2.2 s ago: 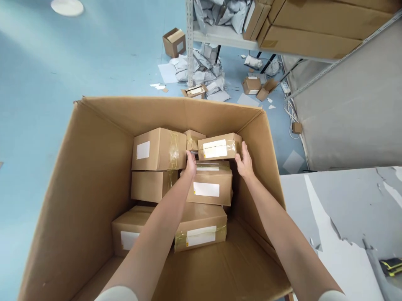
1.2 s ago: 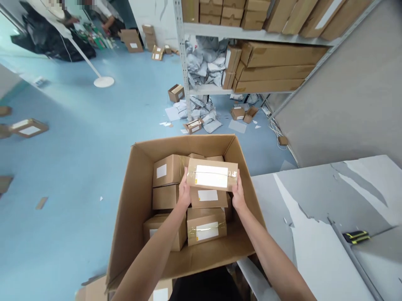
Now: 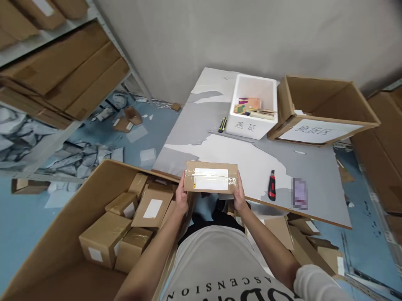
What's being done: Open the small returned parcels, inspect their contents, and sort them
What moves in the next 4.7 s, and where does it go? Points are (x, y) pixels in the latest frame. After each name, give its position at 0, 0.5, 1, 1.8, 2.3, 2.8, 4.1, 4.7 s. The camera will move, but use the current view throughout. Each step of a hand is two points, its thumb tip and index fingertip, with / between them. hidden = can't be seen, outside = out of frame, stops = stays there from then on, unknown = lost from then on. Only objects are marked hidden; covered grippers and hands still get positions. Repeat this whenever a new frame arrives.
small cardboard parcel with white labels: (211, 177) (241, 167) (240, 165) (239, 168) (240, 165) (237, 172) stops
left hand: (183, 194)/(184, 172) (224, 171)/(220, 157) (227, 170)/(223, 156) (219, 175)/(215, 162) (221, 170)/(222, 166) (224, 170)/(222, 166) (219, 179)/(220, 174) (221, 173)/(220, 167)
right hand: (237, 190)/(238, 171) (261, 180)/(263, 168) (253, 175)/(260, 168) (257, 182)/(262, 176) (255, 179)/(254, 172) (255, 173)/(250, 175) (251, 188)/(251, 181) (256, 181)/(256, 177)

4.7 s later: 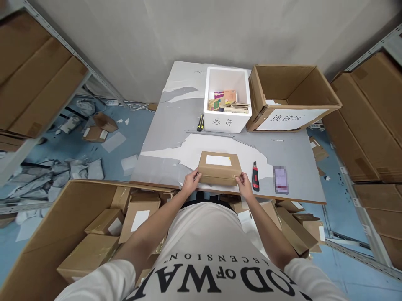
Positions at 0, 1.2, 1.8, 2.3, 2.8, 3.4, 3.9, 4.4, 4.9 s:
left hand: (201, 175)/(201, 169) (200, 183)/(202, 176) (200, 179)/(202, 175) (202, 169)/(201, 168) (203, 184)/(202, 171) (204, 178)/(203, 170) (203, 180)/(199, 164) (204, 174)/(201, 162) (207, 175)/(200, 161)

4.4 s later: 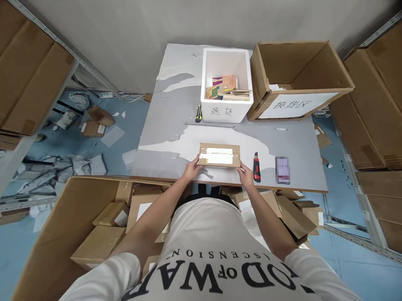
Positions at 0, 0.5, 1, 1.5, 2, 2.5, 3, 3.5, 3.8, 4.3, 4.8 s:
red and black utility knife: (257, 167) (257, 167) (257, 164) (230, 146) (215, 153) (230, 154) (256, 158) (257, 168) (251, 166) (250, 167) (253, 174)
left hand: (204, 167)/(200, 154) (207, 168)/(200, 154) (207, 164)/(204, 161) (212, 176)/(214, 164) (212, 179)/(215, 162) (212, 180)/(215, 162) (213, 179)/(215, 161) (216, 166)/(215, 160) (218, 166)/(212, 148) stops
right hand: (237, 168)/(238, 161) (237, 169)/(237, 161) (253, 173)/(260, 168) (235, 155)/(232, 142) (222, 157)/(211, 153) (238, 156)/(224, 153) (266, 163)/(255, 158) (259, 173)/(259, 165) (254, 172)/(254, 164) (253, 173)/(253, 164) (256, 180)/(253, 171)

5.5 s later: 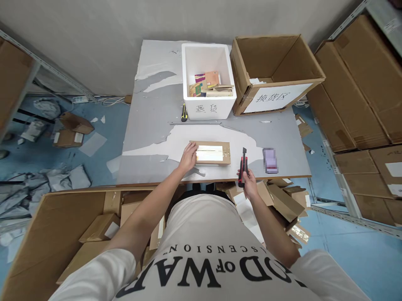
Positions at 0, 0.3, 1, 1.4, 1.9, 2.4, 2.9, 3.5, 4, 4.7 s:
red and black utility knife: (243, 166) (235, 165) (228, 131) (220, 130) (235, 162) (232, 173) (237, 147) (230, 139) (234, 157) (234, 158)
left hand: (197, 152)/(199, 146) (188, 141)/(189, 139) (199, 171)/(198, 169) (201, 173)/(200, 172) (190, 142)/(193, 142) (195, 125)/(205, 134) (189, 153)/(187, 151) (187, 162)/(185, 159) (202, 164)/(195, 138) (202, 163)/(196, 140)
right hand: (244, 172)/(243, 169) (237, 167)/(236, 164) (228, 131)/(229, 132) (222, 131)/(222, 131) (238, 166)/(237, 165) (233, 176)/(231, 173) (240, 147)/(238, 148) (232, 140)/(232, 141) (236, 161)/(236, 155) (237, 161)/(235, 156)

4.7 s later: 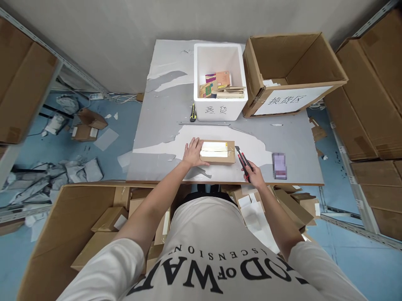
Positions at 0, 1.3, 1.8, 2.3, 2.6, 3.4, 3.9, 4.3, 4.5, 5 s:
red and black utility knife: (243, 163) (259, 168) (252, 164) (251, 166) stops
left hand: (209, 165)/(204, 141) (209, 166)/(204, 142) (212, 165)/(210, 151) (215, 177)/(213, 160) (215, 180)/(212, 161) (214, 182)/(212, 161) (204, 167)/(204, 150) (196, 165)/(199, 144) stops
right hand: (245, 166)/(244, 160) (261, 174)/(260, 167) (249, 172)/(254, 165) (238, 157)/(244, 145) (221, 154)/(218, 143) (223, 133)/(229, 135) (219, 148)/(214, 142) (210, 164)/(209, 155) (211, 162)/(208, 157) (212, 178)/(204, 167)

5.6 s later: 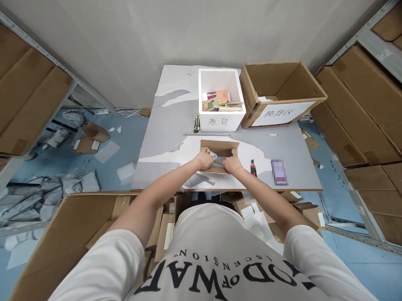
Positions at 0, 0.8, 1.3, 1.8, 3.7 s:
small cardboard parcel with white labels: (219, 157) (218, 160) (218, 161) hidden (220, 165)
item wrapped in translucent plastic: (217, 160) (217, 160) (207, 153) (212, 157) (214, 160)
left hand: (212, 167)/(208, 165) (210, 177)/(198, 155) (210, 177)/(199, 155) unknown
right hand: (225, 163)/(223, 167) (228, 173)/(238, 159) (218, 166)/(220, 159) (219, 164)/(221, 160) (224, 165)/(224, 162)

